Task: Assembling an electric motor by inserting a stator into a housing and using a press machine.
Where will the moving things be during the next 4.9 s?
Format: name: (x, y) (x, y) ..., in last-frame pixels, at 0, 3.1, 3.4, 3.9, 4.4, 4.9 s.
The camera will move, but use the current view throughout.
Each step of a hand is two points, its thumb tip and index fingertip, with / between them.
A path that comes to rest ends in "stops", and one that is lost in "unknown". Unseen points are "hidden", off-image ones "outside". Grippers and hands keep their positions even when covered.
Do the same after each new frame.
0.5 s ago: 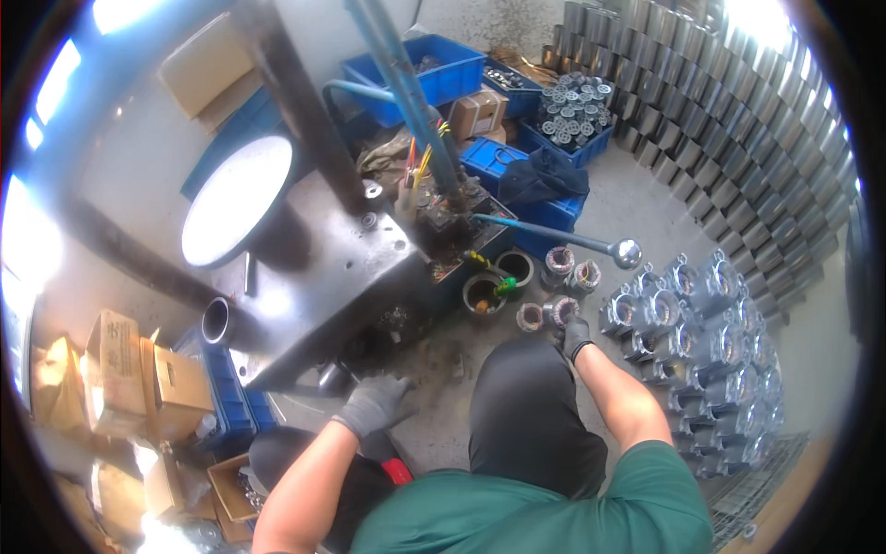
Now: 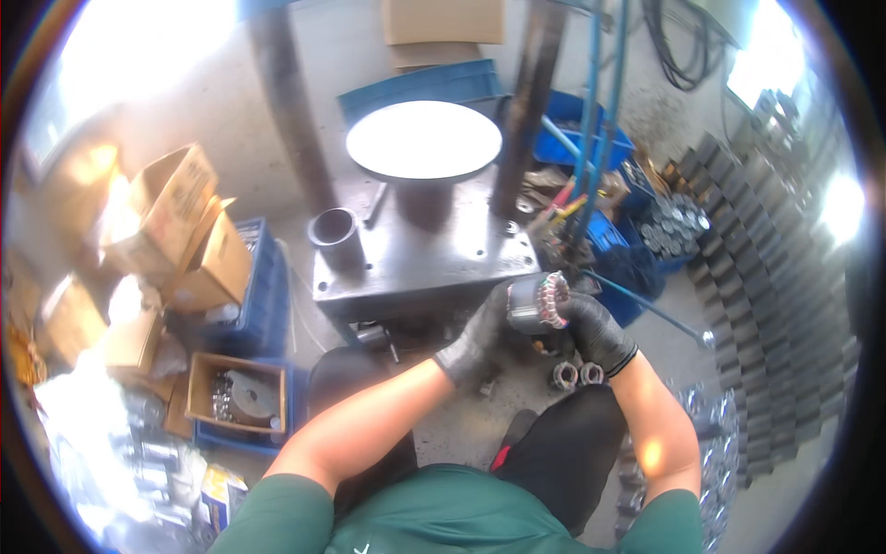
copper-wound motor stator: (537, 302) (566, 273) (573, 278) (555, 272) (520, 215) (476, 218)
cast aluminium motor housing: hidden (471, 254) (495, 252) (469, 245) (466, 241) (456, 251)
left hand: (510, 291)/(533, 290) (413, 233)/(418, 223) (451, 231)/(456, 222) (468, 266)/(401, 224) (496, 271)/(431, 199) (501, 272)/(449, 212)
right hand: (556, 304)/(543, 303) (589, 244)/(580, 240) (591, 252)/(587, 245) (577, 245)/(570, 236) (520, 205)/(531, 176) (479, 216)/(480, 186)

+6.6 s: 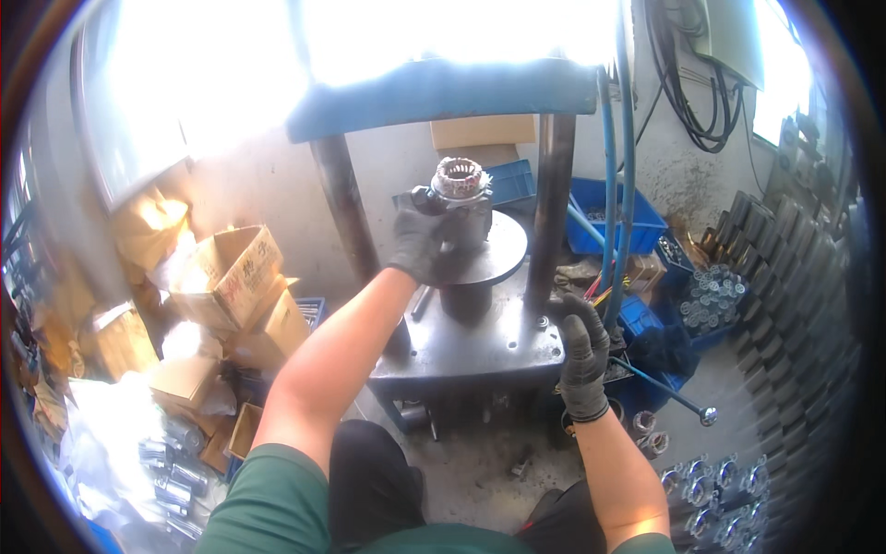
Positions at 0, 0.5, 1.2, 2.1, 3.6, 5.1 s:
steel pressing sleeve: (396, 339) (396, 339) (377, 306) (419, 139) (464, 159) (464, 159)
blue press lever with ball knob: (664, 389) (664, 389) (664, 389) (664, 389) (636, 370) (642, 401)
left hand: (468, 211)/(427, 189) (449, 227)/(412, 203) (404, 309)/(369, 287) (416, 164)/(420, 131) (483, 176)/(460, 169) (471, 198)/(437, 184)
right hand: (569, 320)/(564, 297) (586, 311)/(574, 295) (578, 318)/(577, 300) (548, 314)/(546, 300) (652, 378)/(657, 354) (662, 459)/(671, 459)

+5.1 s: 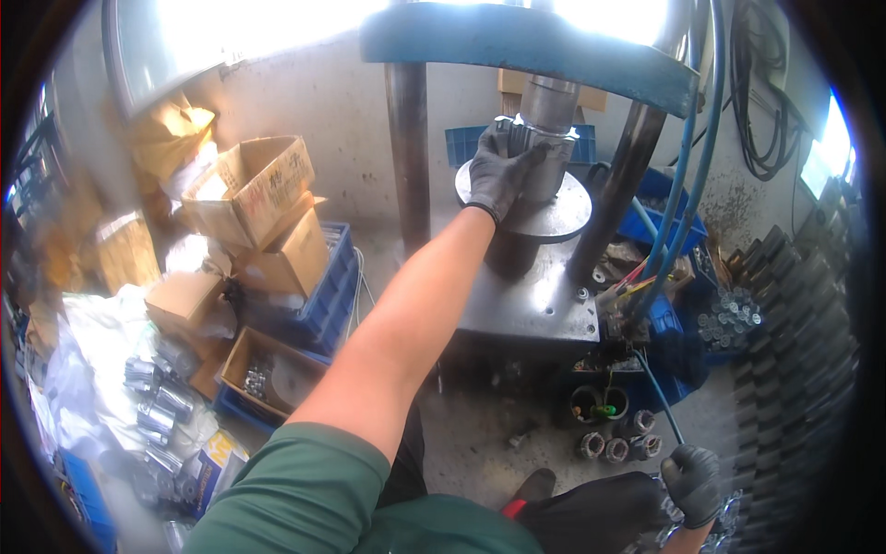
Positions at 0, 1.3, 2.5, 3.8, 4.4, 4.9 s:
blue press lever with ball knob: (662, 402) (696, 339) (665, 405) (667, 399) stops
right hand: (669, 465)/(676, 467) (756, 276)/(754, 267) (668, 467)/(675, 472) (680, 461)/(674, 452) stops

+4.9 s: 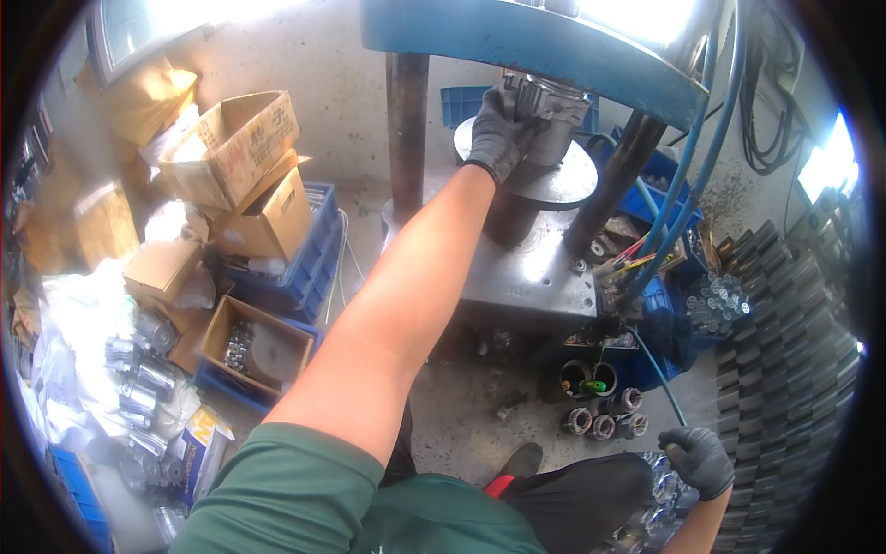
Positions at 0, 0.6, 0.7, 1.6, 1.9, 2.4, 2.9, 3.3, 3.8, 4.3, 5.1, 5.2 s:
steel pressing sleeve: (562, 77) (562, 77) (562, 77) (562, 77) (562, 77) (562, 77) (562, 77) (562, 77) (563, 86) (539, 68) (576, 112) (565, 124)
blue press lever with ball knob: (662, 379) (661, 379) (662, 376) (662, 379) (663, 379) (683, 359) (706, 270) (699, 272) (698, 276) (694, 283) hidden hidden
left hand: (547, 126)/(509, 95) (546, 125)/(509, 96) (548, 125)/(510, 99) (548, 125)/(510, 96) (546, 125)/(511, 98) (544, 122)/(508, 94) (535, 118)/(497, 84) (546, 109)/(533, 72) (550, 106)/(549, 82) (540, 69)/(525, 65) (540, 108)/(535, 94) (534, 128)/(525, 114)
right hand: (675, 445)/(666, 438) (678, 443)/(667, 437) (679, 442)/(669, 437) (675, 447)/(667, 437) (676, 446)/(669, 438) (729, 358)/(728, 349) (740, 210)/(752, 206) (736, 225)/(744, 224) (732, 226)/(739, 230) (730, 219)/(737, 224) (742, 235)/(744, 241) (744, 239)/(746, 245)

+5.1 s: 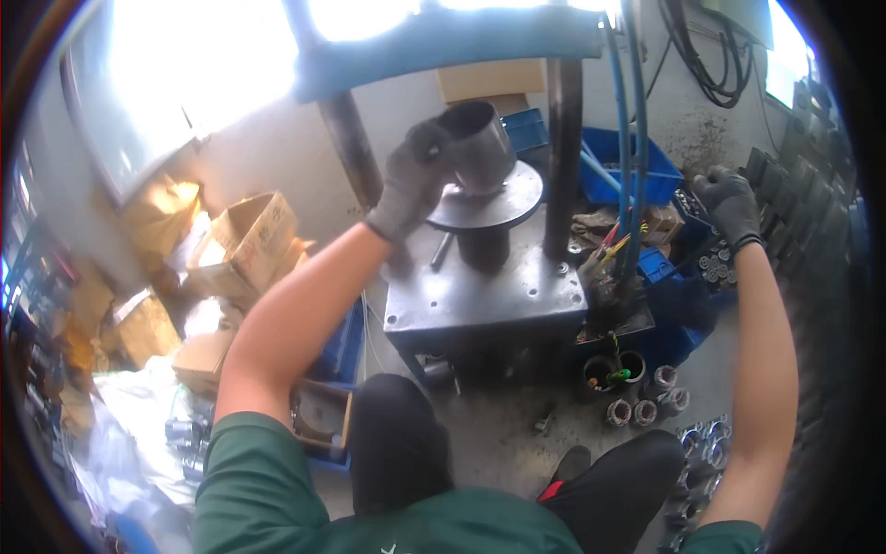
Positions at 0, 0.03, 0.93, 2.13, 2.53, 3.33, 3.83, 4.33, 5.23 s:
cast aluminium motor housing: (490, 172) (490, 172) (490, 172) (515, 224) (697, 428) (752, 458) (760, 437) (760, 437) hidden
steel pressing sleeve: (473, 141) (468, 156) (404, 287) stops
blue press lever with ball knob: hidden hidden (628, 288) (688, 337) stops
copper-wound motor stator: (674, 402) (674, 402) (674, 402) (674, 402) (674, 402) (674, 402) (674, 402) (687, 406) (627, 399)
left hand: (449, 149)/(444, 139) (451, 168)/(442, 159) (519, 318)/(516, 303) (541, 410)/(541, 390) (516, 429)/(524, 405) (496, 431)/(501, 411) (484, 438)/(489, 419) (494, 445)/(499, 427) (556, 411)/(560, 380)
right hand: (696, 172)/(705, 176) (700, 175)/(708, 179) (622, 307)/(626, 287) (573, 262)/(562, 250) (686, 461)/(669, 443) (740, 455)/(735, 453) (654, 455)/(653, 457) (684, 403)/(693, 412) (629, 401)/(641, 384)

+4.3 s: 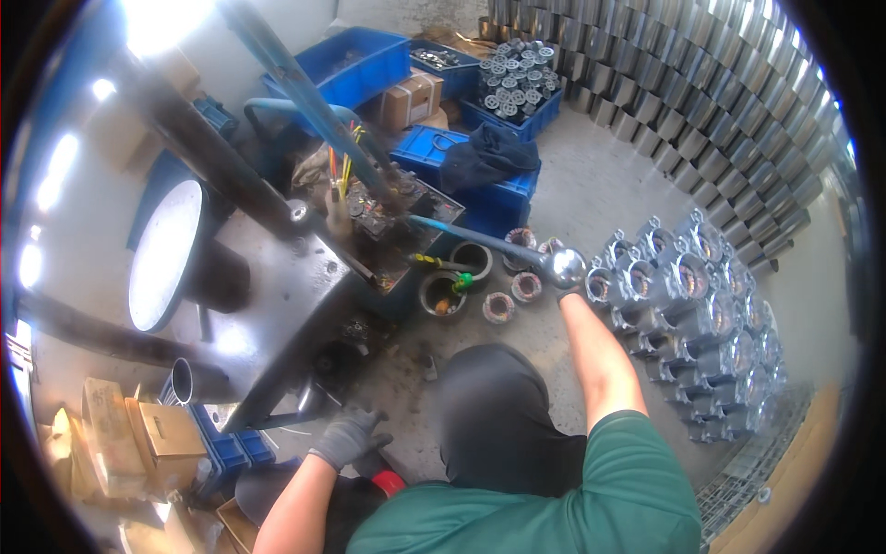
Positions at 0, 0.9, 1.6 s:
copper-wound motor stator: (550, 253) (473, 309) (289, 363)
left hand: (389, 439)/(381, 417) (402, 383)/(383, 348) (232, 369)/(282, 323)
right hand: (545, 250)/(562, 249) (478, 304)/(479, 276) (273, 328)/(276, 333)

